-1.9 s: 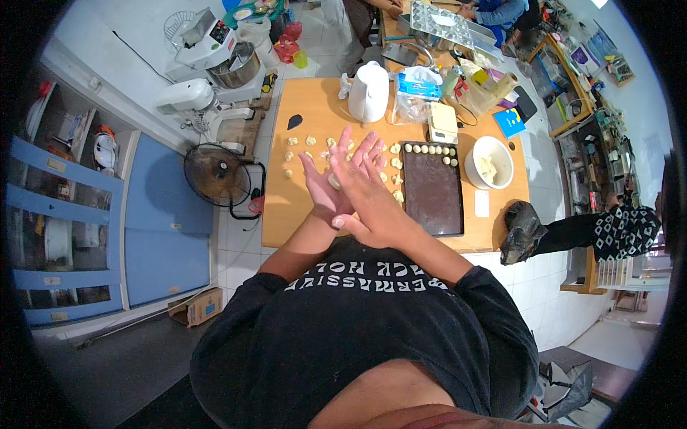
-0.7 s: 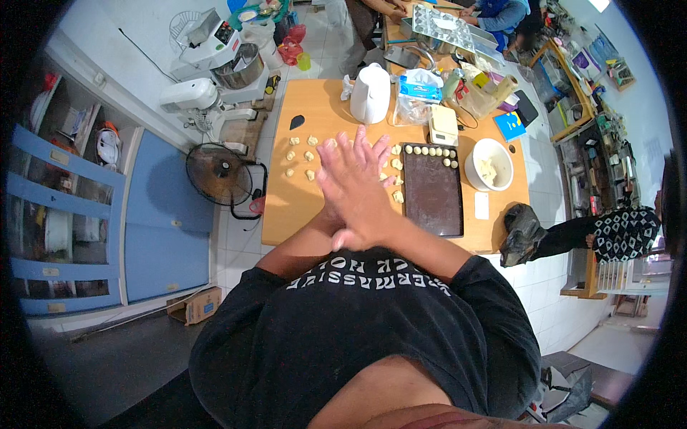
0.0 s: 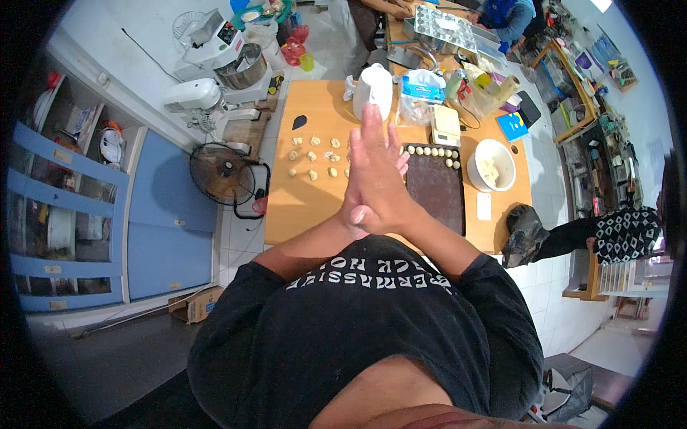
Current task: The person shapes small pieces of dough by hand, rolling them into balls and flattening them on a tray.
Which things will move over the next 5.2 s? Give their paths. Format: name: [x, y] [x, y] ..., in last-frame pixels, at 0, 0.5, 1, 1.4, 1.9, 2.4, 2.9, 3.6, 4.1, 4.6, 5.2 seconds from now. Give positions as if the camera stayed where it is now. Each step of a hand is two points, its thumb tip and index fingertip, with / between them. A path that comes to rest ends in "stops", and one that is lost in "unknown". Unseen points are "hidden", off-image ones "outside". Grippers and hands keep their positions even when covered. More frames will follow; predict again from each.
left hand: [332, 159]/[371, 123] [337, 158]/[374, 126] [327, 169]/[380, 143] [304, 148]/[357, 120] unknown
right hand: [354, 220]/[349, 128] [351, 213]/[357, 121] [358, 198]/[369, 114] [335, 216]/[332, 134] [335, 212]/[334, 137] [330, 222]/[329, 147] [318, 240]/[312, 165] [338, 205]/[340, 127] [341, 203]/[349, 130] [353, 202]/[358, 136] [328, 255]/[316, 179]

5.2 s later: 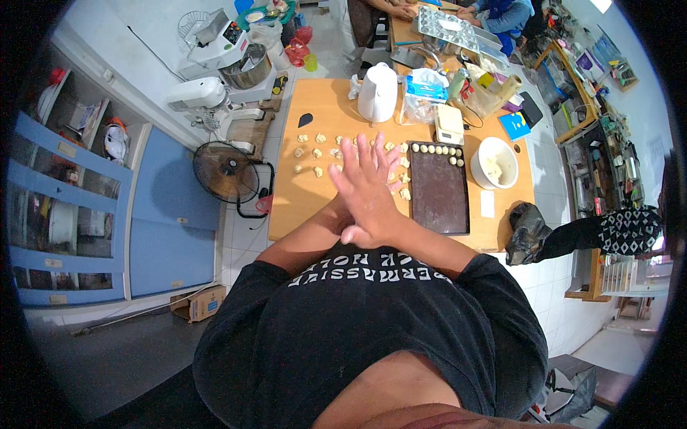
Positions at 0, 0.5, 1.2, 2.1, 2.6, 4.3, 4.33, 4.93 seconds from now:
left hand: [339, 144]/[388, 137] [350, 158]/[380, 150] [321, 139]/[372, 121] [332, 144]/[364, 121] [320, 151]/[363, 126] [379, 161]/[424, 149] [383, 162]/[423, 150] [427, 148]/[452, 131]
right hand: [338, 243]/[327, 166] [332, 234]/[326, 164] [350, 182]/[363, 117] [345, 184]/[353, 129] [346, 211]/[337, 146] [406, 249]/[392, 191] [416, 237]/[403, 179] [464, 185]/[452, 127]

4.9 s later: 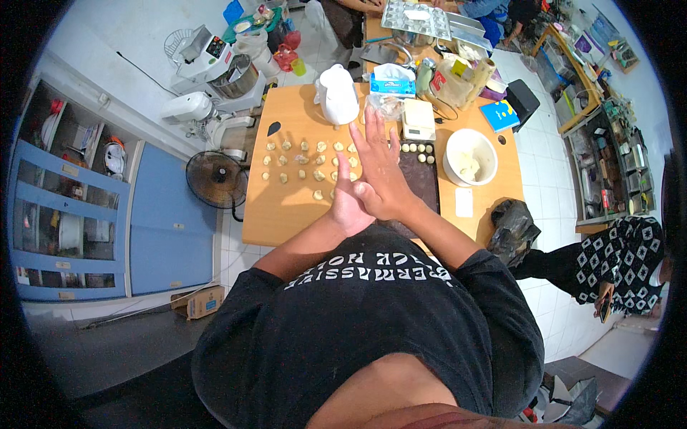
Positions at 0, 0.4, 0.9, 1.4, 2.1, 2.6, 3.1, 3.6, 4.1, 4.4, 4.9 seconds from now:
left hand: [327, 155]/[371, 130] [323, 150]/[365, 131] [325, 140]/[361, 120] [324, 148]/[369, 132] [321, 147]/[364, 124] [315, 159]/[347, 126] [328, 148]/[366, 130] [318, 148]/[354, 122] [309, 165]/[331, 123] [311, 181]/[320, 123] [338, 225]/[316, 141]
right hand: [351, 192]/[347, 128] [342, 218]/[332, 152] [335, 219]/[323, 156] [328, 206]/[323, 142] [327, 183]/[328, 122] [320, 206]/[314, 139] [322, 199]/[316, 132] [347, 168]/[351, 114] [344, 175]/[340, 120] [345, 162]/[345, 118] [358, 170]/[342, 142]

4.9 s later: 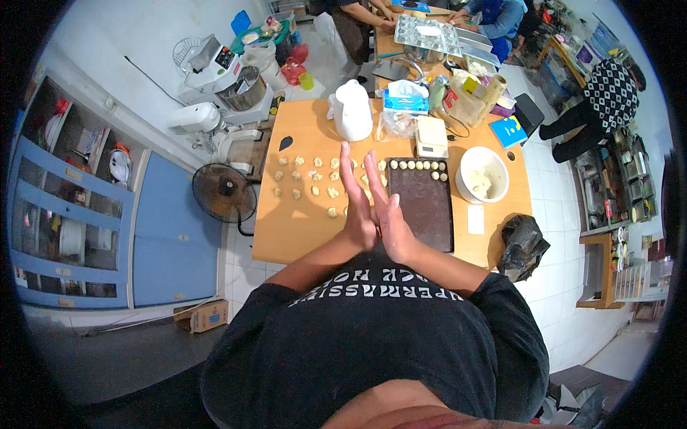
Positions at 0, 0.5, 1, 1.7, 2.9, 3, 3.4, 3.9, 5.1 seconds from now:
left hand: [371, 247]/[345, 159] [395, 278]/[415, 201] [383, 271]/[383, 175] [378, 234]/[379, 149] [394, 265]/[399, 193] [393, 279]/[409, 210] [397, 284]/[414, 202] [396, 277]/[400, 206] [279, 258]/[272, 191]
right hand: [391, 190]/[370, 161] [419, 178]/[394, 153] [410, 192]/[383, 155] [402, 185]/[378, 155] [420, 172]/[388, 139] [419, 165]/[388, 142] [427, 166]/[391, 143] [414, 179]/[387, 153] [322, 176]/[310, 158]

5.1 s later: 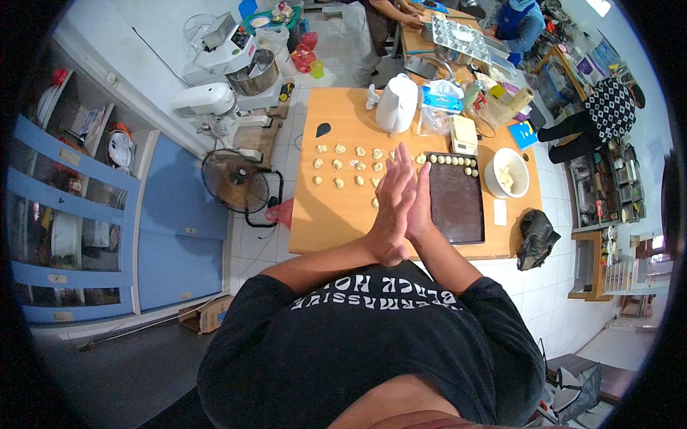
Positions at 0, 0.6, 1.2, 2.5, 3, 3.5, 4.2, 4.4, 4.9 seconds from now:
smooth dough ball: hidden hidden hidden [394, 201] [458, 196] [466, 171] stops
left hand: [405, 246]/[405, 177] [365, 242]/[381, 167] [358, 273]/[407, 210] [323, 199]/[312, 182] [387, 184]/[377, 170] [411, 209]/[396, 197] [422, 215]/[408, 203] [424, 216]/[410, 204] [430, 221]/[417, 211]
right hand: [428, 166]/[400, 147] [386, 182]/[368, 153] [383, 164]/[361, 138] [396, 197]/[388, 193] [454, 196]/[454, 192] [459, 175]/[463, 169] [455, 174]/[458, 169] [454, 175]/[458, 168] [457, 181]/[465, 167]

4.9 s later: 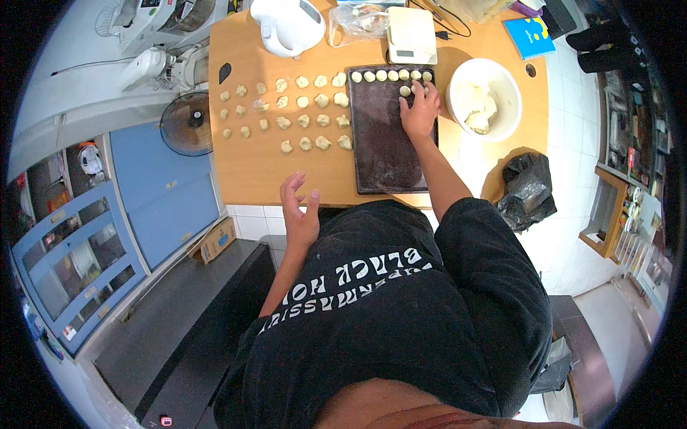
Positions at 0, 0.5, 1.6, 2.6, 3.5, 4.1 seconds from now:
lumpy dough piece: [287, 147] [287, 147] [287, 147] [287, 147] [294, 141] [263, 187]
left hand: [315, 192]/[302, 176] [317, 196]/[305, 180] [316, 199]/[303, 182] [317, 197]/[307, 182] [292, 145]/[292, 137] [269, 183]/[273, 179]
right hand: [404, 101]/[415, 82] [403, 94]/[409, 83] [425, 103]/[428, 87] [427, 112]/[431, 92] [366, 177]/[371, 164] [273, 193]/[273, 180]

